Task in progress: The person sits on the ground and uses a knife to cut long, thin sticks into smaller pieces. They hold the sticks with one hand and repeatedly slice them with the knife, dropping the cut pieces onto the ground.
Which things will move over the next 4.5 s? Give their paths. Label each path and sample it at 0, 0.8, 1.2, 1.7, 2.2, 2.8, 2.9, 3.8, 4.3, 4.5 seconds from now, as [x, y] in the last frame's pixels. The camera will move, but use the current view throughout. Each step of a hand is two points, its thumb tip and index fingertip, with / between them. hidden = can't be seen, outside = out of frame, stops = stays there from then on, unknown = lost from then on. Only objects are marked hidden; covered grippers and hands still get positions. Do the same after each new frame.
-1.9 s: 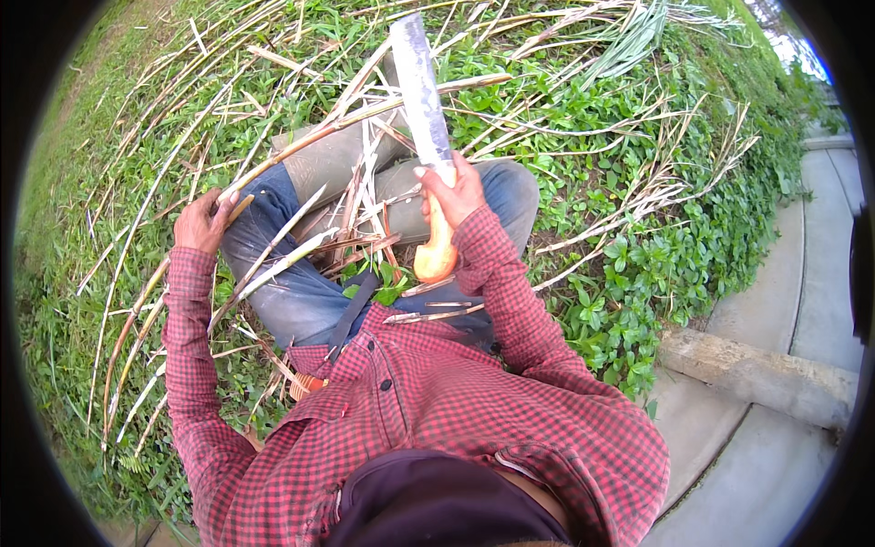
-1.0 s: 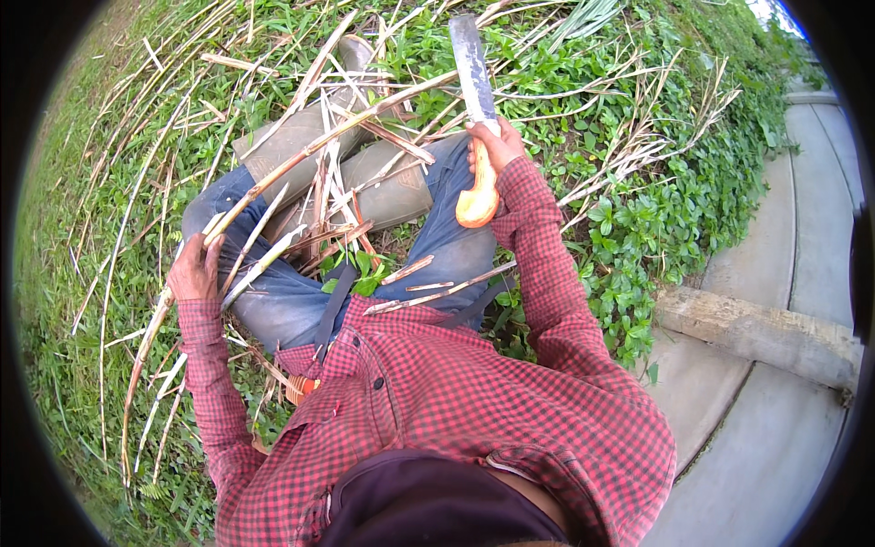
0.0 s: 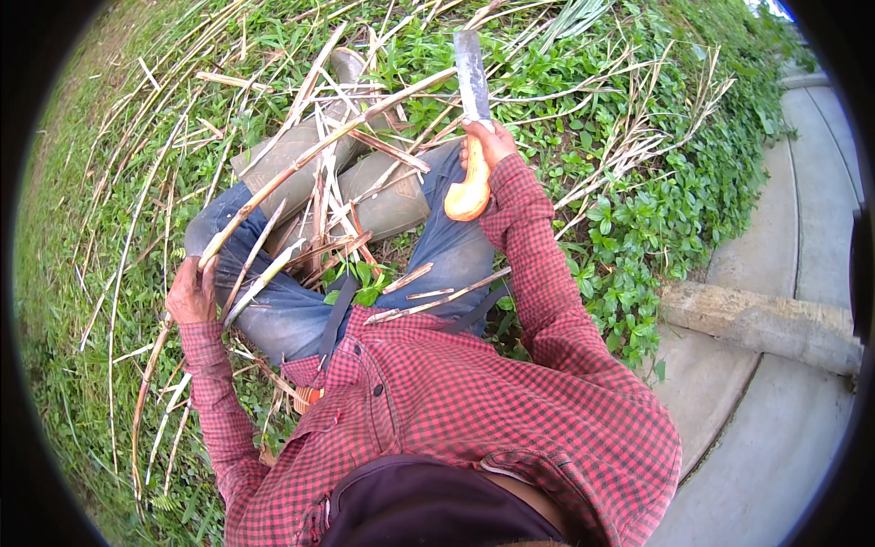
machete with orange handle: [477, 120] [475, 122] [448, 135] [416, 142] [433, 139] [393, 149] [353, 173] [493, 211] [520, 138] [522, 138]
trimmed yellowish cane stalk: [224, 234] [224, 234] [227, 235] [228, 226] [231, 220] [224, 196] [222, 195] [330, 299] [345, 292] [343, 295]
left hand: [212, 259]/[199, 262] [211, 259]/[198, 261] [216, 259]/[202, 261] [225, 238]/[211, 247] [226, 236]/[209, 244] [214, 216]/[200, 219] [213, 219]/[199, 220] [311, 315]/[319, 343] [329, 323]/[322, 324] [329, 323]/[321, 325]
right hand: [464, 123]/[470, 124] [462, 125]/[468, 123] [438, 143]/[442, 139] [401, 159]/[407, 151] [420, 155]/[425, 148] [384, 175]/[390, 163] [361, 206]/[359, 186] [485, 232]/[491, 226] [509, 153]/[516, 149] [512, 159]/[517, 146]

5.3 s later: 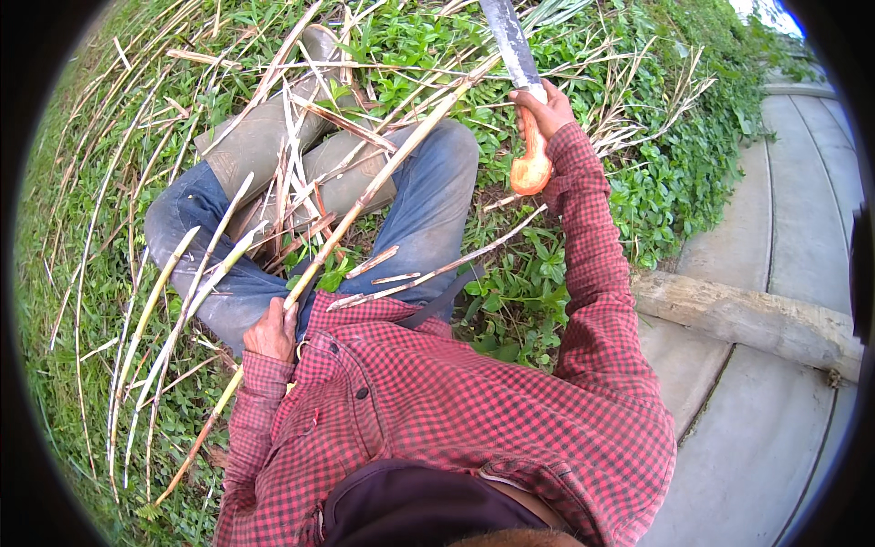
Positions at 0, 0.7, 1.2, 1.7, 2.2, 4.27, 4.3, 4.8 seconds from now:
machete with orange handle: [525, 77] [543, 85] [495, 118] [512, 105] [468, 138] [495, 128] [467, 140] [462, 148]
trimmed yellowish cane stalk: [312, 271] [311, 263] [305, 269] [302, 268] [303, 269] [269, 189] [269, 188] [241, 177]
left hand: [294, 307]/[282, 310] [291, 304]/[279, 308] [291, 306]/[279, 308] [290, 303]/[279, 308] [288, 303]/[275, 307] [241, 228]/[231, 214] [239, 225]/[230, 211] [230, 197]/[213, 201]
right hand: [511, 97]/[517, 89] [530, 102]/[532, 93] [492, 140]/[492, 125] [504, 126]/[506, 116] [459, 163]/[459, 145] [474, 160]/[480, 145] [457, 177]/[462, 156] [444, 179]/[453, 166]

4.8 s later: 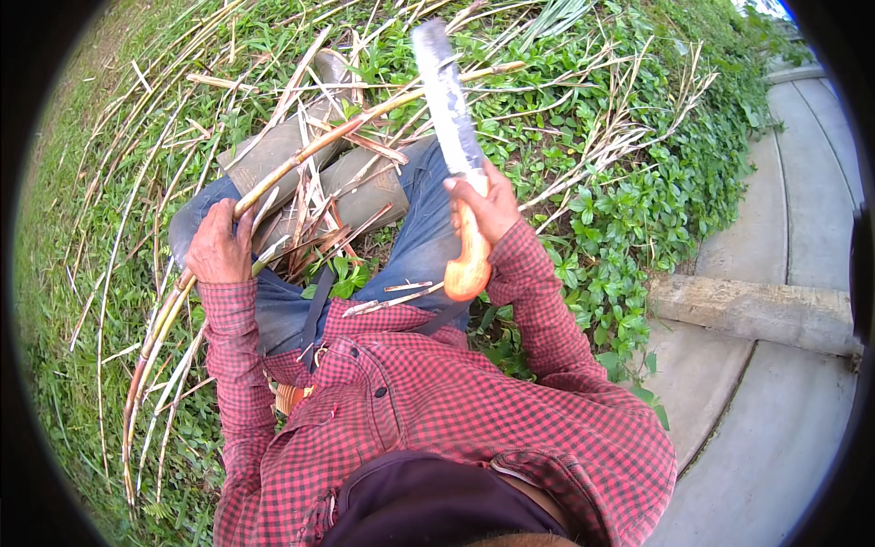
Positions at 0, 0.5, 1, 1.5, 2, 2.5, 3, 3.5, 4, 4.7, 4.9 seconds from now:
machete with orange handle: [463, 156] [409, 177] [391, 154] [343, 165] [474, 137] [545, 196] [563, 188] [542, 192] [541, 193] [541, 202] [542, 200]
trimmed yellowish cane stalk: [260, 190] [210, 248] [182, 238] [175, 248] [189, 253] [210, 265] [161, 231] hidden hidden hidden hidden
bunch of peeled cane sticks: [189, 353] [189, 353] [189, 353] [189, 353] [189, 353] [197, 313] [156, 252] [169, 183] stops
left hand: [249, 209]/[233, 212] [248, 215]/[232, 219] [182, 249]/[170, 256] [192, 235]/[178, 240] [197, 324]/[158, 284] [188, 328]/[173, 285] [161, 262]/[146, 234] [244, 83]/[248, 76] [387, 47]/[387, 35] [387, 22]/[390, 11] [393, 22]/[388, 14]
right hand: [448, 185]/[458, 174] [412, 208]/[419, 198] [387, 187]/[397, 176] [349, 201]/[356, 187] [455, 163]/[458, 158] [528, 202]/[537, 203] [543, 192]/[551, 207] [521, 200]/[543, 202] [517, 204]/[544, 205] stops

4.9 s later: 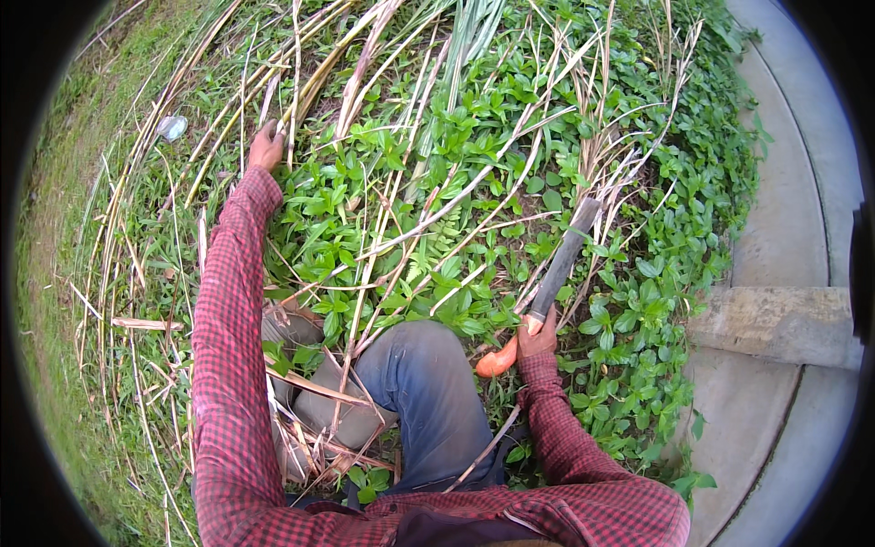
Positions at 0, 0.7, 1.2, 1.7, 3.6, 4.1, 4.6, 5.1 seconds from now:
machete with orange handle: [547, 293] [540, 282] [536, 280] [536, 278] [540, 310] stops
long cane stalk with dry sheaths: [335, 55] [269, 77] [247, 239] [245, 267] [149, 301] [251, 330] [273, 262] [246, 338]
leafy cane top with dry leaves: [376, 41] [376, 41] [376, 41] [376, 41] [376, 41] [374, 68] [736, 116] [713, 111]
left hand: [282, 132]/[273, 121] [164, 317]/[167, 315] outside [219, 466]/[199, 456] unknown
right hand: [522, 318]/[554, 300] [518, 310]/[547, 292] [514, 304]/[539, 285] [513, 307]/[534, 290] [408, 204]/[413, 181] [325, 195]/[392, 150] [713, 219]/[710, 189] [678, 167]/[706, 161]

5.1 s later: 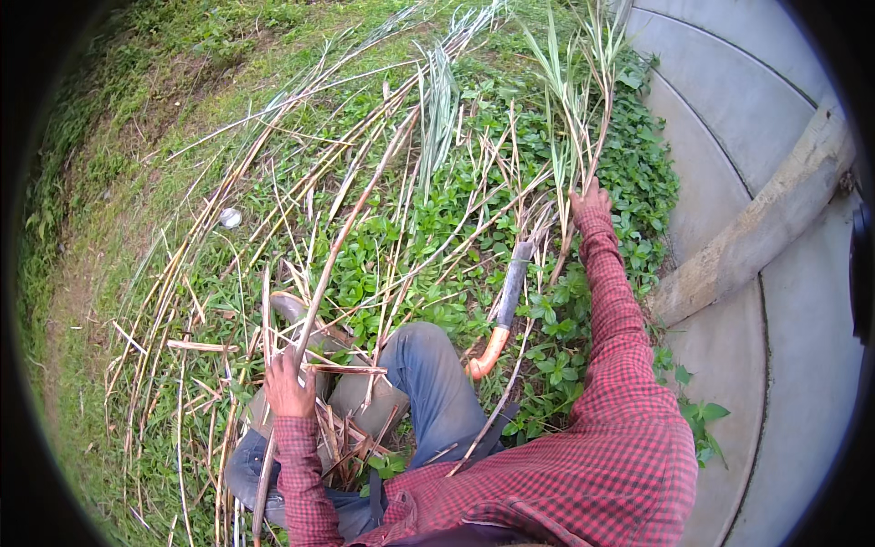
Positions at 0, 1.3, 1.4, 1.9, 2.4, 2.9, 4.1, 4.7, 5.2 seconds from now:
machete with orange handle: [505, 315] [505, 315] [505, 315] [505, 315] [505, 315] [505, 315] [528, 294] [386, 236] [335, 313]
long cane stalk with dry sheaths: [314, 304] [290, 382] [287, 402] [288, 442] [288, 453] [291, 392] [308, 383] [310, 372] [308, 384]
leafy cane top with dry leaves: [585, 144] [570, 171] stops
left hand: [311, 373]/[286, 348] [289, 400]/[283, 382] [293, 406]/[283, 390] [287, 506]/[251, 499] [262, 498]/[258, 500] [266, 510]/[265, 516] [236, 538]/[209, 535] outside outside
right hand: [573, 192]/[595, 180] [297, 351]/[295, 346] [298, 353]/[298, 350] [332, 383]/[332, 384] [300, 407]/[289, 393] [292, 398]/[271, 393] [520, 327]/[531, 317] [386, 253]/[390, 247] [338, 322]/[343, 319]

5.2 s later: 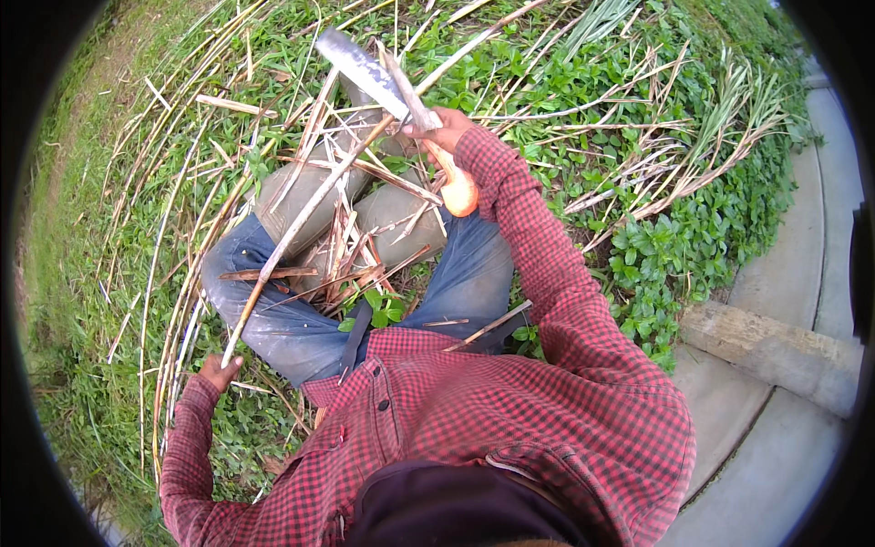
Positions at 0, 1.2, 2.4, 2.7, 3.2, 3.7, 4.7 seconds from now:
machete with orange handle: [410, 114] [419, 134] [459, 95] [477, 103] [483, 86] stops
long cane stalk with dry sheaths: [335, 178] [270, 238] [281, 228] [278, 237] [283, 237] [291, 243] [288, 160]
left hand: [240, 359]/[232, 378] [199, 301]/[178, 299] [194, 380]/[199, 358] [225, 354]/[229, 357] [335, 181]/[322, 173] [355, 168]/[342, 176] [231, 245]/[223, 268]
right hand: [409, 125]/[414, 124] [409, 148]/[423, 143] [454, 108]/[464, 106] [473, 119]/[483, 117] [483, 93]/[495, 94] [480, 92]/[492, 102] [459, 102]/[469, 104]

